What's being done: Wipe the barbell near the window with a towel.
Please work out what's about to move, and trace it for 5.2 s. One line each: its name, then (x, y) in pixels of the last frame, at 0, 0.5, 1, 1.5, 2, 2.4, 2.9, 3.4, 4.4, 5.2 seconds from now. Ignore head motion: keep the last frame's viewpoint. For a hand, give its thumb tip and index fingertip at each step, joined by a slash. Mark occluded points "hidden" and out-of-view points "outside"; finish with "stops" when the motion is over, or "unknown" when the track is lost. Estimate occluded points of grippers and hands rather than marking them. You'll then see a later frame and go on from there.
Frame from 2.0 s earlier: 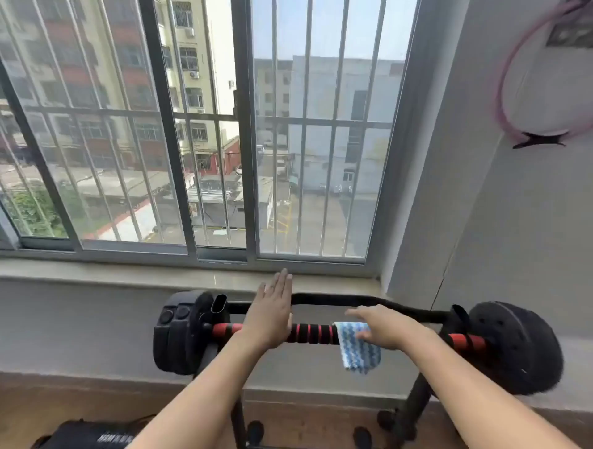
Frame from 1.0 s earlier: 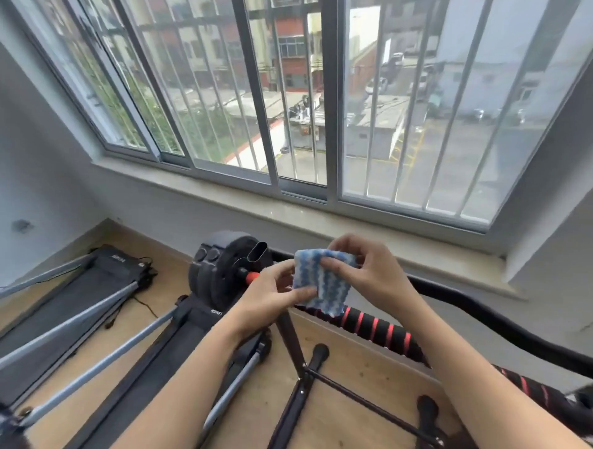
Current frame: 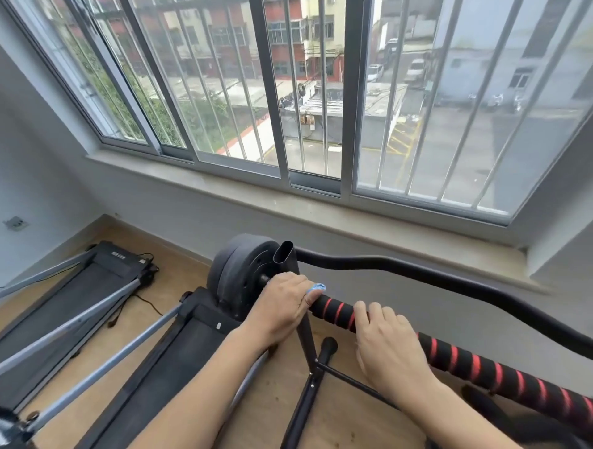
blue and white towel: (313, 290) (303, 291) (286, 297) (289, 305) (305, 321) (281, 315) (286, 330) (283, 310) (324, 313) (330, 301)
black and red barbell: (433, 352) (438, 364) (430, 370) (427, 382) (439, 396) (425, 392) (431, 383) (423, 369) (417, 361) (418, 351)
left hand: (317, 284)/(313, 292) (307, 283)/(308, 297) (282, 296)/(289, 290) (286, 300)/(291, 302) (303, 317)/(309, 326) (280, 312)/(284, 317) (279, 332)/(292, 312) (285, 307)/(293, 307) (310, 336)/(300, 323) (315, 320)/(300, 316)
right hand: (376, 349)/(369, 322) (347, 340)/(374, 334) (356, 365)/(377, 347) (343, 357)/(360, 345) (355, 374)/(380, 365) (356, 378)/(380, 367) (368, 393)/(379, 382) (333, 358)/(345, 329) (324, 312)/(321, 312) (336, 300)/(328, 297)

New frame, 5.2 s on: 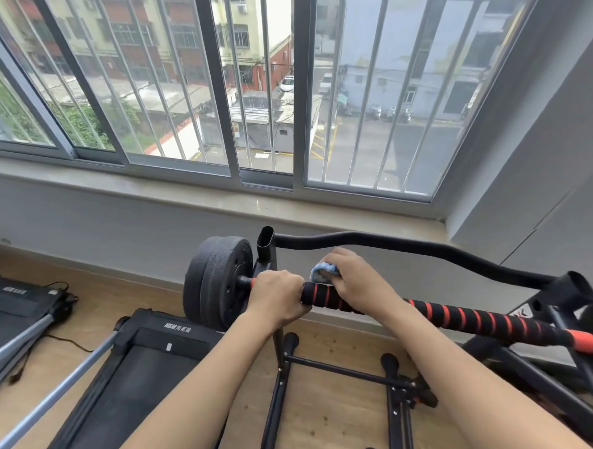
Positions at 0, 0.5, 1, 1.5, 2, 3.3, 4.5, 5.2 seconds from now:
blue and white towel: (323, 271) (323, 275) (323, 270) (324, 269) (323, 266) (338, 266) stops
black and red barbell: (391, 308) (393, 303) (390, 295) (388, 294) (390, 291) (396, 289) (402, 290) (405, 291)
left hand: (307, 295)/(291, 294) (308, 291)/(299, 286) (309, 292)/(298, 286) (305, 279)/(295, 284) (313, 286)/(307, 280) (318, 286)/(311, 282) (321, 280)/(313, 279) (321, 280)/(314, 278)
right hand: (327, 270)/(319, 270) (323, 276)/(317, 274) (323, 271)/(317, 267) (324, 271)/(315, 271) (324, 267)/(319, 265) (337, 268)/(332, 267) (336, 268)/(333, 267) (341, 270)/(335, 270)

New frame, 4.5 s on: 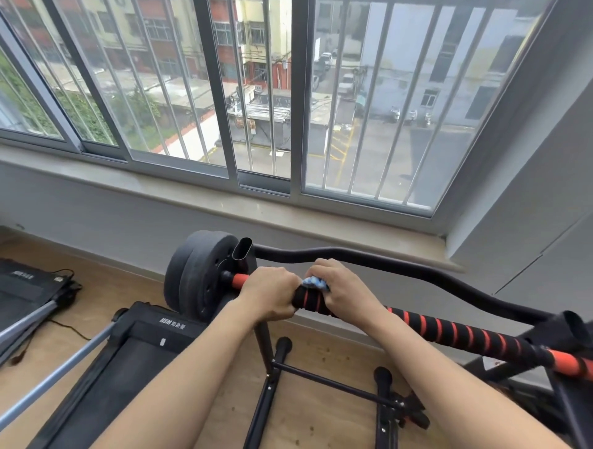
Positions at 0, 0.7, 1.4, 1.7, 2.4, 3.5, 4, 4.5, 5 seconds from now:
blue and white towel: (313, 283) (316, 285) (316, 286) (316, 294) (333, 286) (332, 289) (331, 291) (331, 287) (331, 284)
left hand: (296, 297)/(288, 295) (296, 297)/(290, 295) (297, 296)/(293, 295) (305, 323)/(295, 309) (305, 316)/(306, 298) (305, 309)/(305, 303) (311, 319)/(305, 310) (309, 309)/(303, 303) (309, 295)/(303, 294)
right hand: (310, 287)/(307, 285) (315, 290)/(309, 290) (313, 289)/(308, 285) (314, 295)/(304, 291) (322, 291)/(323, 293) (326, 292)/(322, 290) (325, 294)/(319, 291) (326, 290)/(321, 288) (327, 284)/(325, 287)

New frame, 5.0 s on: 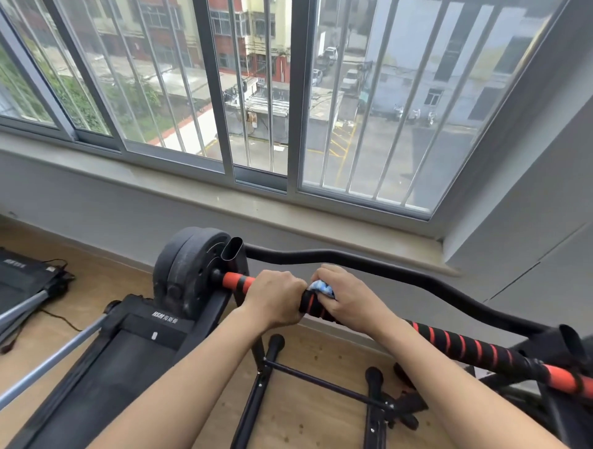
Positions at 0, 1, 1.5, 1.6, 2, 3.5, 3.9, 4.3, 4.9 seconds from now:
blue and white towel: (322, 289) (313, 314) (334, 289) (333, 292) stops
black and red barbell: (377, 322) (376, 322) (375, 324) (376, 324) (381, 325) (388, 328) stops
left hand: (299, 298)/(293, 297) (299, 310)/(289, 302) (302, 305)/(305, 302) (303, 310)/(303, 305) (308, 310)/(305, 304) (310, 311)/(305, 305) (310, 313)/(304, 304) (310, 315)/(304, 308) (308, 305)/(306, 303)
right hand: (317, 289)/(316, 291) (312, 314)/(301, 308) (329, 290)/(330, 299) (329, 290)/(327, 298) (328, 295)/(324, 289) stops

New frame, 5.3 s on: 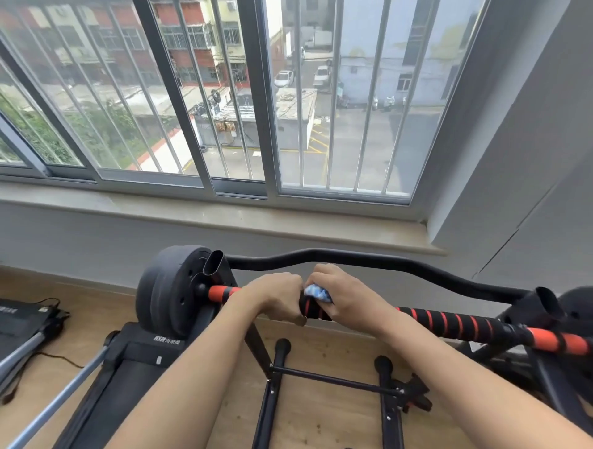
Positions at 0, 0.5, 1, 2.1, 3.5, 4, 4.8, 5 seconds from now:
blue and white towel: (317, 293) (316, 293) (329, 286) (327, 296) (327, 295) (329, 295) (352, 271) (339, 289)
left hand: (301, 318)/(297, 309) (299, 302)/(294, 301) (304, 310)/(296, 304) (309, 316)/(302, 308) (310, 303)/(302, 303) (308, 309)/(299, 306) (309, 311)/(305, 300) (309, 314)/(307, 308)
right hand: (312, 295)/(309, 291) (308, 296)/(306, 289) (321, 287)/(319, 287) (326, 296)/(321, 293) (322, 296)/(318, 291) (326, 296)/(321, 294) (340, 274)/(338, 272) (331, 290)/(333, 297)

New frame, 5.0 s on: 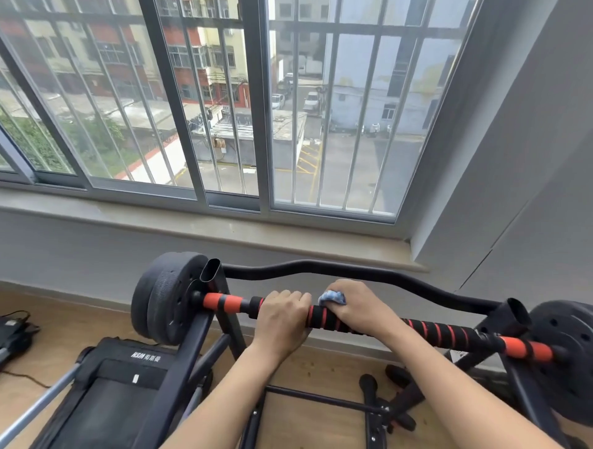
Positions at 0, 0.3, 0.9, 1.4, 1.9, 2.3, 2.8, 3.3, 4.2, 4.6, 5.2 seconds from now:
blue and white towel: (332, 298) (333, 302) (333, 304) (334, 307) (334, 311) (334, 310) (335, 312) (335, 311) (336, 311) (348, 295) (348, 297)
left hand: (302, 323)/(300, 316) (306, 314)/(301, 312) (313, 314)/(304, 312) (315, 322)/(307, 314) (314, 331)/(307, 323) (312, 321)/(309, 321) (319, 328)/(311, 322) (314, 318)/(305, 314) (312, 331)/(300, 323) (310, 333)/(302, 328) (313, 318)/(310, 313)
right hand: (324, 299)/(325, 306) (333, 304)/(325, 304) (329, 307)/(324, 303) (332, 309)/(324, 305) (334, 313)/(324, 309) (328, 311)/(324, 309) (332, 313)/(326, 307) (332, 311)/(327, 306) (329, 311)/(324, 308) (350, 297)/(340, 287) (339, 299)/(337, 302)

